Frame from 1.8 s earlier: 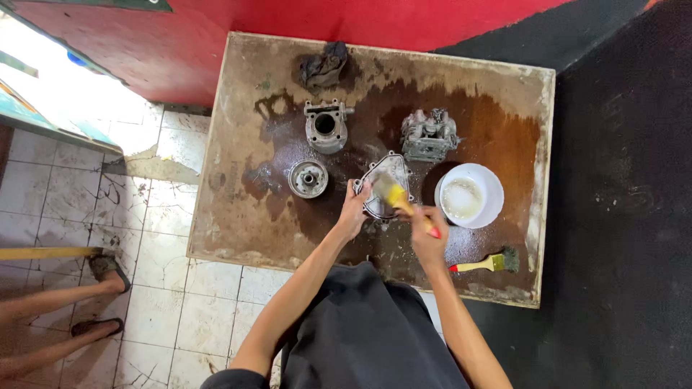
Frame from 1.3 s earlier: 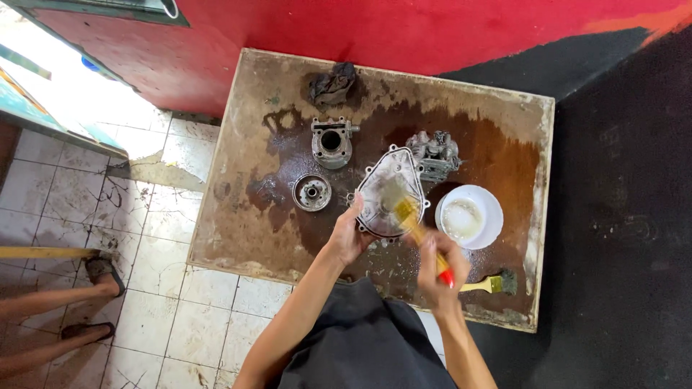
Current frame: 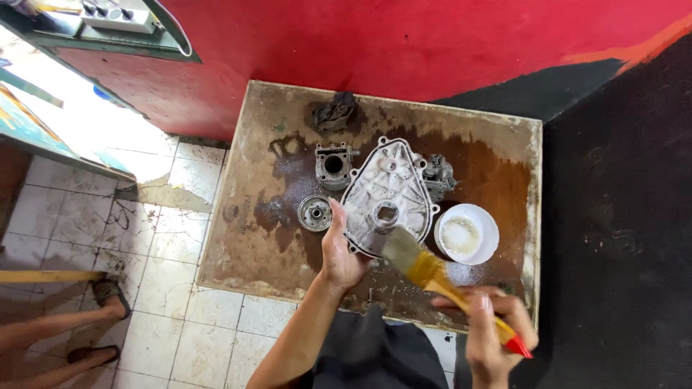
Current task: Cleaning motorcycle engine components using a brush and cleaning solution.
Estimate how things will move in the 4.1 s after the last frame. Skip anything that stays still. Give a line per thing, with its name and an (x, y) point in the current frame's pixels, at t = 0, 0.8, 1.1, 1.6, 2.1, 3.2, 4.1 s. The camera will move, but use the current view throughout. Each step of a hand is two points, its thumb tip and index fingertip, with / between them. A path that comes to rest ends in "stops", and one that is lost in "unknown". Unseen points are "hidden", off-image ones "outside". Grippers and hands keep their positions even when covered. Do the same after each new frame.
silver metal engine cover: (387, 199) (400, 203) stops
large yellow paintbrush with red tip: (441, 283) (484, 242) (480, 215) (458, 230) (458, 217) (474, 204) (483, 224)
left hand: (331, 201)/(374, 189) (345, 193)/(363, 188) (343, 188)/(371, 184) (346, 190)/(359, 186) (357, 191)/(352, 186) (352, 189)/(367, 187) (358, 199)/(388, 189)
right hand: (480, 294)/(473, 308) (527, 254)/(522, 272) (521, 226)/(515, 242) (508, 227)/(499, 245) (496, 221)/(488, 234) (516, 215)/(506, 229) (527, 235)/(518, 253)

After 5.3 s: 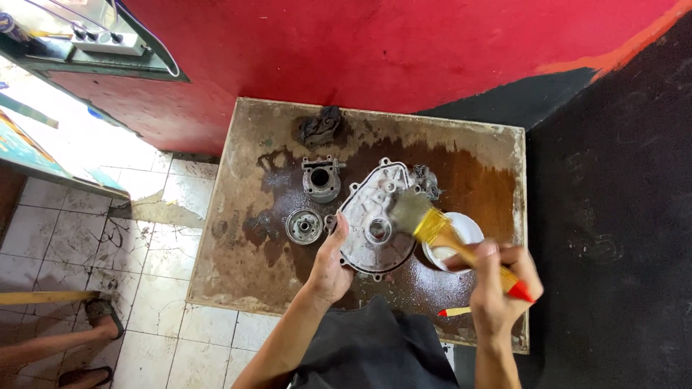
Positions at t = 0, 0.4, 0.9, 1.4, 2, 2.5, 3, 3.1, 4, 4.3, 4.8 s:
large yellow paintbrush with red tip: (449, 239) (421, 257) (433, 257) (429, 257) (406, 272) (434, 248) (410, 269) (436, 246) (428, 254) (429, 262) (439, 245)
left hand: (341, 219)/(366, 207) (351, 227)/(364, 213) (352, 228)/(376, 219) (342, 222)/(373, 218) (342, 232)/(365, 232) (344, 232)/(362, 221) (341, 230)/(367, 229) (344, 235)/(363, 222) (359, 235)/(366, 227) (359, 241)/(364, 232) (384, 250)/(393, 241)
right hand: (490, 245)/(478, 258) (454, 251)/(451, 267) (435, 250)/(437, 258) (426, 250)/(432, 257) (411, 282)/(404, 276) (433, 241)/(438, 249) (408, 264)/(413, 266) (432, 244)/(437, 250) (431, 245)/(437, 254) (430, 260)/(439, 267) (441, 241)/(448, 247)

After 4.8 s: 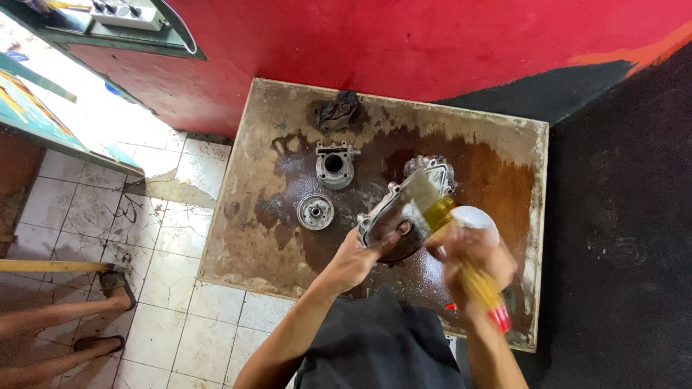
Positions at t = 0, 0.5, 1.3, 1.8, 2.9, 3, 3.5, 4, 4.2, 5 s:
silver metal engine cover: (403, 214) (403, 203) (393, 199) (394, 200) (407, 196) (404, 196) (395, 196) (396, 215) (395, 221) (398, 245)
large yellow paintbrush with red tip: (454, 236) (444, 265) (484, 241) (448, 282) (470, 245) (441, 272) (493, 224) (436, 287) (483, 272) (511, 300)
left hand: (396, 238)/(405, 229) (388, 237)/(392, 202) (377, 236)/(397, 213) (385, 239)/(394, 223) (371, 242)/(396, 203) (381, 229)/(393, 206) (379, 232)/(381, 203) (380, 241)/(387, 216) (383, 245)/(384, 227) (387, 274)/(377, 261)
right hand: (456, 232)/(464, 238) (446, 262)/(443, 259) (477, 231)/(482, 240) (434, 294)/(443, 287) (465, 237)/(468, 252) (419, 279)/(436, 280) (484, 239)/(480, 237) (449, 277)/(455, 281) (496, 264)/(496, 271) (502, 306)/(518, 310)

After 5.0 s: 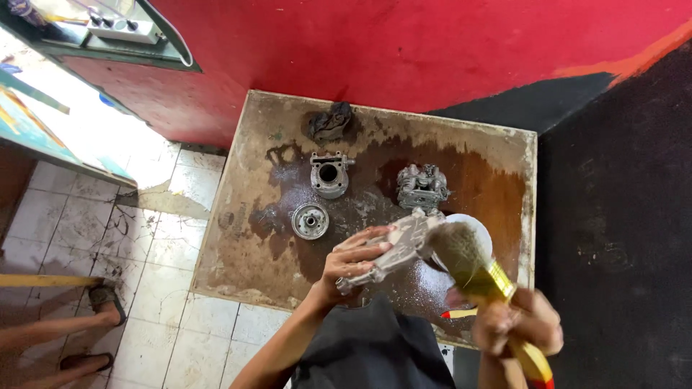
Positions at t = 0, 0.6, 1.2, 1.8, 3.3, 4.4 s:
silver metal engine cover: (391, 251) (379, 203) (371, 222) (380, 229) (381, 194) (382, 204)
large yellow paintbrush with red tip: (502, 303) (420, 284) (469, 296) (454, 312) (417, 308) (448, 299)
left hand: (381, 280)/(370, 267) (349, 234)/(362, 219) (348, 218)/(354, 183) (355, 225)/(365, 195) (353, 204)/(352, 180) (356, 203)/(364, 179)
right hand: (493, 309)/(509, 312) (402, 283)/(414, 285) (473, 305)/(471, 292) (448, 347)/(456, 329) (400, 327)/(407, 312) (430, 300)/(445, 294)

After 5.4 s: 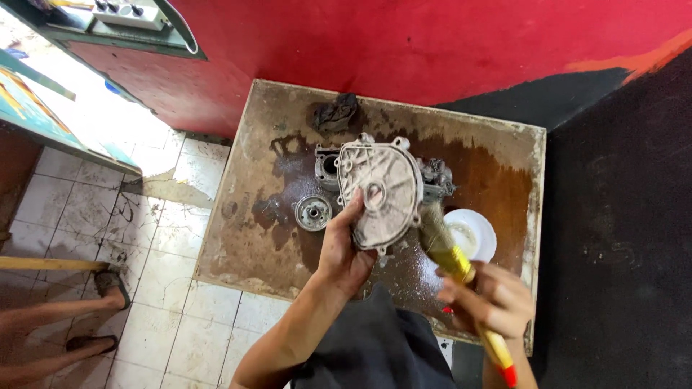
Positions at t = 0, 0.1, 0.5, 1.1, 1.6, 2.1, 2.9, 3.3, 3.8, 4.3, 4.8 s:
silver metal engine cover: (378, 192) (376, 192) (383, 195) (383, 195) (380, 183) (392, 198) (412, 205) (408, 209) (393, 193) (397, 197) (413, 206)
large yellow paintbrush with red tip: (463, 281) (456, 275) (424, 299) (437, 288) (465, 279) (487, 232) (449, 256) (484, 234) (491, 253) (463, 273) (445, 256)
left hand: (358, 193)/(379, 186) (357, 194)/(376, 183) (365, 194)/(388, 187) (364, 196)/(384, 205) (370, 203)/(381, 204) (365, 213)/(365, 205) (377, 208)/(394, 200) (376, 207)/(391, 202) (348, 193)/(373, 178) (355, 196)/(395, 187) (365, 201)/(407, 196)
right hand: (432, 298)/(447, 291) (427, 305)/(442, 272) (405, 308)/(414, 300) (411, 306)/(412, 288) (471, 247)/(473, 260) (479, 231)/(474, 243) (434, 254)/(424, 265) (498, 218)/(473, 238) (473, 251)/(458, 264) (450, 265)/(438, 281) (484, 240)/(458, 244)

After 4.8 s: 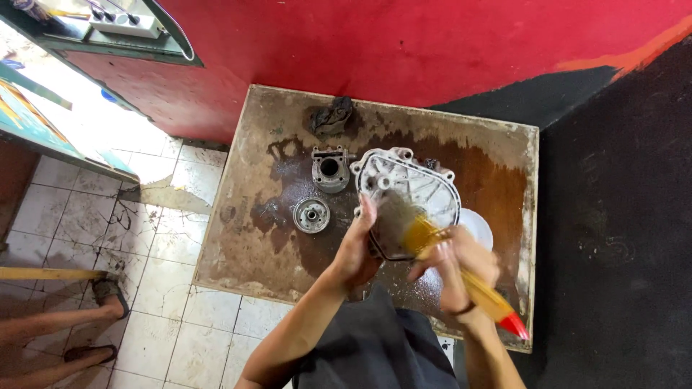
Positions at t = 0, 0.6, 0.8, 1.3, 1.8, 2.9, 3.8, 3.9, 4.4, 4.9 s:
silver metal engine cover: (408, 204) (410, 217) (416, 227) (408, 219) (394, 205) (377, 192) (390, 190) (390, 192) (388, 197) (349, 216)
large yellow paintbrush with red tip: (439, 253) (429, 264) (459, 229) (462, 250) (428, 274) (428, 277) (421, 296) (490, 256) (405, 299) (423, 249)
left hand: (360, 200)/(402, 195) (365, 203)/(409, 216) (375, 209)/(417, 216) (364, 196)/(400, 205) (356, 198)/(384, 194) (348, 198)/(367, 177) (393, 245)/(355, 199) (354, 206)/(386, 181) (349, 237)/(372, 248) (323, 222)/(355, 197)
right hand: (477, 236)/(452, 241) (432, 250)/(424, 270) (478, 217)/(459, 235) (440, 257)/(433, 276) (425, 269)/(419, 278) (463, 240)/(436, 243) (427, 299)/(417, 306) (473, 270)/(442, 273) (438, 255)/(423, 265) (430, 235)/(411, 252)

